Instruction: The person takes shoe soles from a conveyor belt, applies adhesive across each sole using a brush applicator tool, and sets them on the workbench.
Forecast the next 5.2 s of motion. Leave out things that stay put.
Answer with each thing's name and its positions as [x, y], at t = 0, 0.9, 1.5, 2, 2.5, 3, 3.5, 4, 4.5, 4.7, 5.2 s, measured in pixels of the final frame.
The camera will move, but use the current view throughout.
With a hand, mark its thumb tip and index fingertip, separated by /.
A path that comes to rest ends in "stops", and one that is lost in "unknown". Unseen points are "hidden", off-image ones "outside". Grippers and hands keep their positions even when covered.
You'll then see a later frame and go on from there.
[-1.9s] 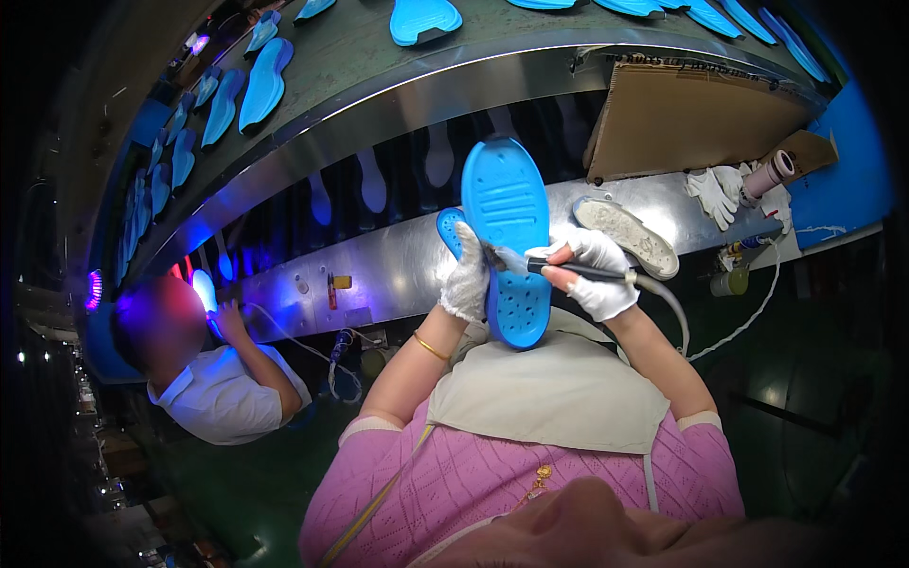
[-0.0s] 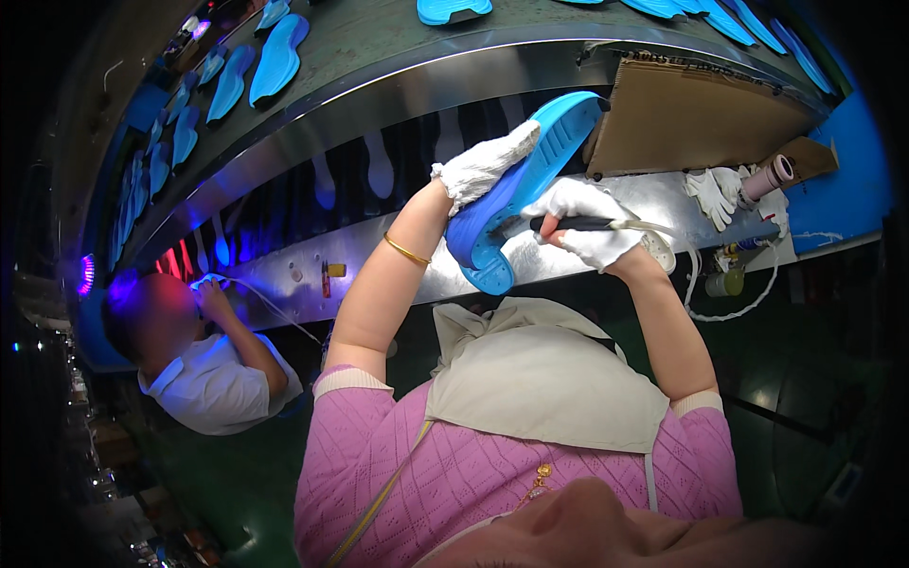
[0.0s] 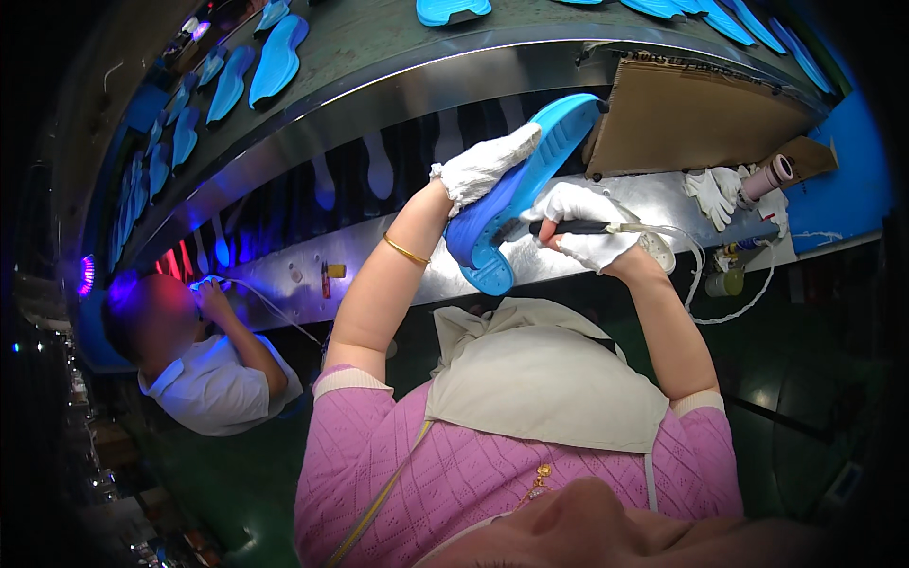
black-handled glue brush with hose: [565, 227] [596, 199] [565, 241] [578, 256] [579, 244] [571, 247] [563, 255] [574, 235] [604, 200] [652, 161] [586, 177]
blue shoe sole: [520, 185] [518, 224] [517, 203] [506, 202] [504, 157] [498, 148] [531, 157] [552, 209] [565, 206] [557, 215] [516, 218]
left hand: [535, 127]/[540, 154] [478, 191]/[524, 184] [449, 162]/[525, 152] [421, 164]/[506, 144] [435, 175]/[520, 141] [415, 165]/[511, 128] [454, 127]/[533, 135] [535, 154]/[551, 179] [512, 156]/[564, 183] [504, 168]/[564, 195] [464, 189]/[535, 199]
right hand: [550, 240]/[551, 235] [577, 198]/[591, 188] [549, 242]/[557, 226] [559, 262]/[564, 252] [558, 248]/[564, 240] [556, 262]/[559, 251] [548, 271]/[556, 259] [559, 262]/[558, 249] [582, 213]/[585, 197] [639, 161]/[646, 153] [570, 176]/[576, 173]

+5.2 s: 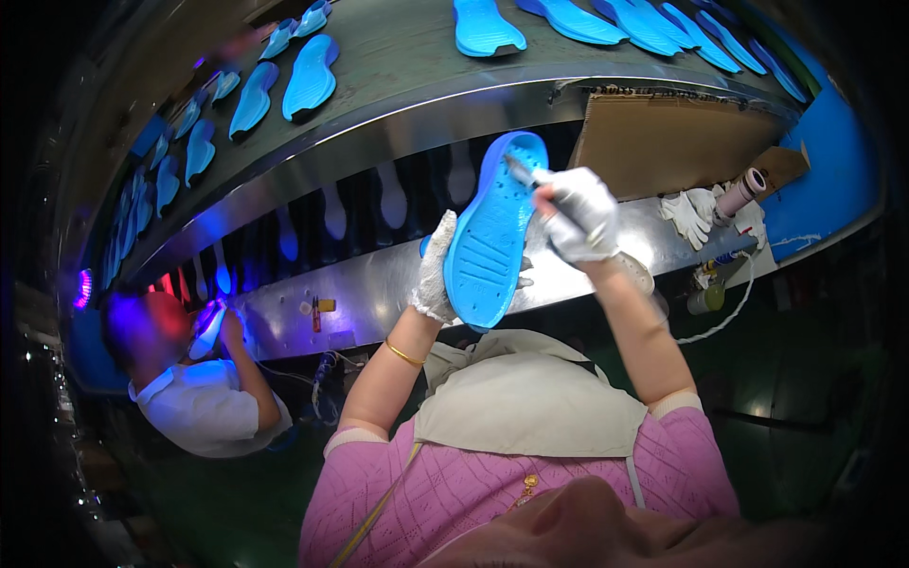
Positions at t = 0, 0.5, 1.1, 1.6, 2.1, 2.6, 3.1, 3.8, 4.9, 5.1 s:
black-handled glue brush with hose: [555, 196] [537, 257] [563, 254] [582, 244] [541, 208] [536, 256] [548, 282] [548, 266] [542, 254] [550, 254]
blue shoe sole: [493, 231] [387, 288] stops
blue shoe sole: [310, 77] [310, 77] [316, 82] [452, 291] [502, 265] [492, 259] [492, 255] [426, 190] [492, 214] [492, 219]
left hand: [450, 212]/[513, 221] [383, 263]/[386, 271] [335, 115]/[319, 106] [388, 175]/[458, 175] [436, 213]/[497, 199] [428, 205]/[499, 196] [447, 238]/[503, 234] [356, 224]/[460, 154] [512, 164]/[519, 183] [511, 166]/[518, 183]
right hand: [541, 196]/[546, 192] [516, 267]/[522, 254] [547, 265]/[553, 247] [567, 250]/[578, 233] [521, 204]/[531, 193] [516, 263]/[525, 249] [536, 286]/[537, 280] [535, 279]/[539, 264] [529, 273]/[532, 266] [537, 271]/[539, 263]

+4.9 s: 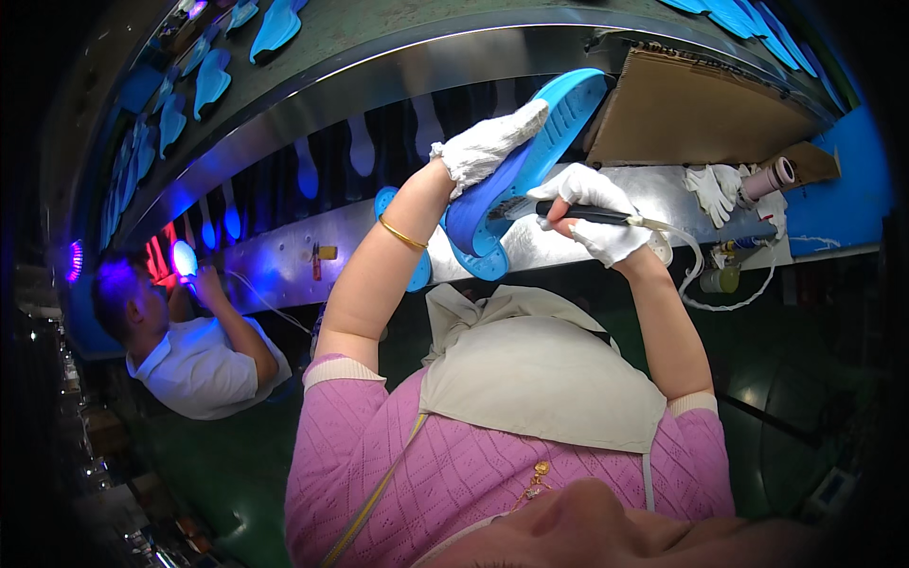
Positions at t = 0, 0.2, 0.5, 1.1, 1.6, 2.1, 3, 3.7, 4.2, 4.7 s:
black-handled glue brush with hose: [570, 212] [579, 212] [600, 208] [607, 173] [580, 223] [559, 262] [567, 228] [554, 228] [585, 211] [553, 257]
blue shoe sole: [521, 162] [520, 167] [495, 132] [543, 215] [528, 191] [503, 175] [487, 101] [547, 125] [560, 174] [521, 132]
left hand: [545, 110]/[546, 132] [544, 113]/[546, 131] [484, 96]/[517, 110] [507, 171]/[565, 182] [476, 150]/[540, 151] [440, 142]/[517, 133] [412, 135]/[511, 101] [484, 90]/[537, 116] [546, 120]/[559, 151] [458, 125]/[540, 130]
right hand: [554, 230]/[558, 224] [562, 229]/[566, 221] [590, 229]/[596, 222] [588, 165]/[598, 160] [558, 224]/[567, 208] [538, 267]/[541, 252] [552, 235]/[549, 226] [542, 236]/[542, 225] [569, 232]/[571, 222] [535, 266]/[537, 253]

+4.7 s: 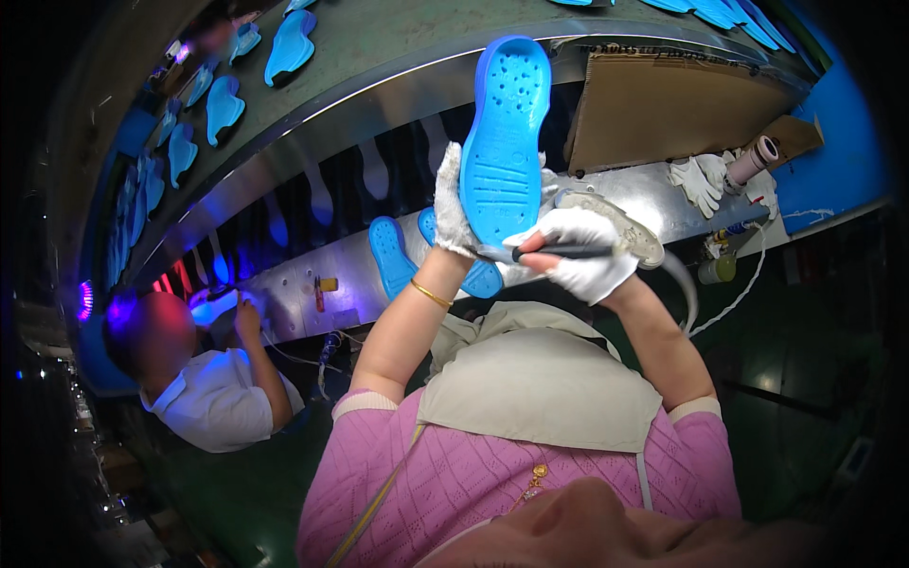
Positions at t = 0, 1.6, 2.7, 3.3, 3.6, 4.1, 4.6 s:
black-handled glue brush with hose: [544, 253] [595, 144] [547, 188] [498, 200] [489, 220] [512, 268] [500, 256]
blue shoe sole: [504, 145] outside stops
blue shoe sole: [290, 47] [290, 47] [387, 264] [472, 239] [453, 242] [466, 244] [388, 183]
left hand: [448, 145]/[523, 142] [382, 50]/[381, 26] [295, 139]/[327, 174] [395, 195]/[453, 175] [374, 193]/[451, 173] [409, 226]/[469, 216] [323, 216]/[425, 145]
right hand: [529, 263]/[528, 250] [575, 152]/[582, 139] [534, 193]/[546, 176] [477, 206]/[484, 189] [468, 237]/[475, 220] [499, 269]/[501, 259] [482, 273]/[483, 262]

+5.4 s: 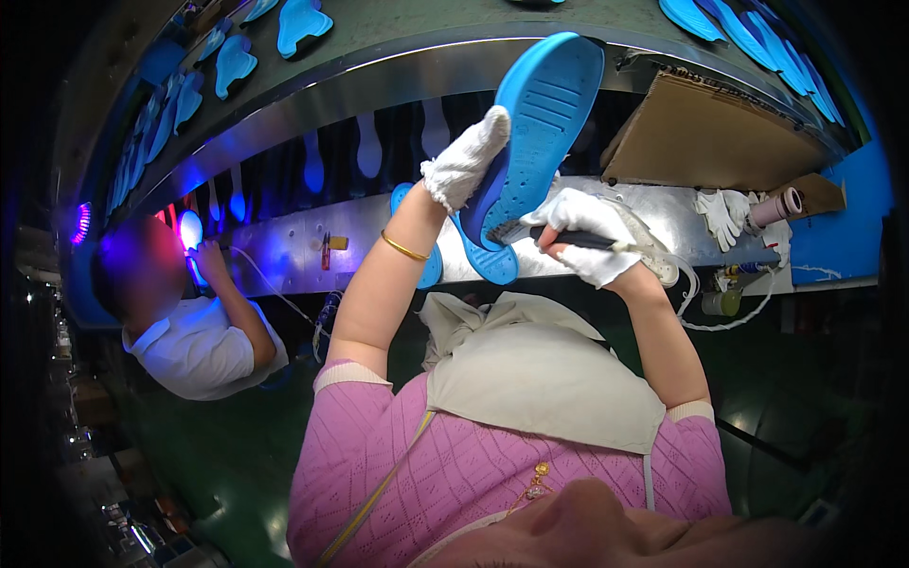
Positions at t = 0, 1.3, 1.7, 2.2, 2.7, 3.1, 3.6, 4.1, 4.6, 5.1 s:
black-handled glue brush with hose: [565, 237] [584, 193] [555, 241] [552, 251] [585, 236] [551, 264] [562, 269] [545, 240] [598, 223] [640, 169]
blue shoe sole: [533, 139] [536, 224] [522, 210] [492, 183] [524, 157] [498, 121] [494, 114] [546, 160] [551, 186] [538, 179]
left hand: [498, 119]/[550, 129] [498, 180]/[545, 187] [470, 168]/[543, 167] [429, 149]/[520, 144] [450, 165]/[542, 149] [430, 147]/[519, 117] [421, 116]/[513, 103] [516, 117]/[538, 143] [538, 135]/[551, 169] [498, 141]/[552, 169]
right hand: [550, 256]/[553, 245] [570, 192]/[585, 181] [548, 239]/[554, 225] [542, 254]/[546, 242] [569, 243]/[576, 235] [539, 261]/[542, 257] [545, 284]/[548, 274] [534, 257]/[535, 246] [571, 241]/[572, 230] [631, 166]/[639, 159]

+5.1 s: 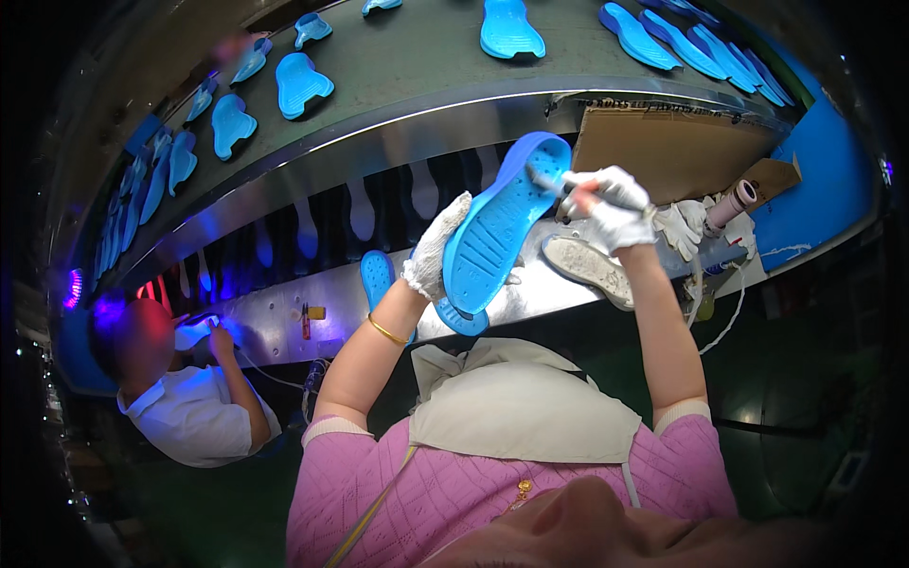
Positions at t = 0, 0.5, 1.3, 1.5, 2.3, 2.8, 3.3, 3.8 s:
black-handled glue brush with hose: [587, 196] [589, 196] [570, 228] [569, 222] [509, 259] [484, 285] [522, 270] [502, 264]
blue shoe sole: [501, 223] [409, 58] [416, 50] stops
blue shoe sole: [301, 85] [301, 85] [298, 113] [310, 214] [480, 274] [448, 279] [461, 247] [382, 210]
left hand: [462, 194]/[512, 212] [366, 72]/[433, 62] [256, 134]/[263, 115] [202, 183]/[240, 200] [413, 231]/[471, 215] [388, 225]/[447, 214] [429, 239]/[479, 238] [334, 249]/[425, 184]
right hand: [578, 195]/[584, 187] [573, 199]/[582, 193] [551, 234]/[554, 216] [556, 226]/[561, 210] [489, 256]/[496, 241] [477, 288]/[476, 278] [514, 269]/[515, 259] [479, 273]/[479, 264]

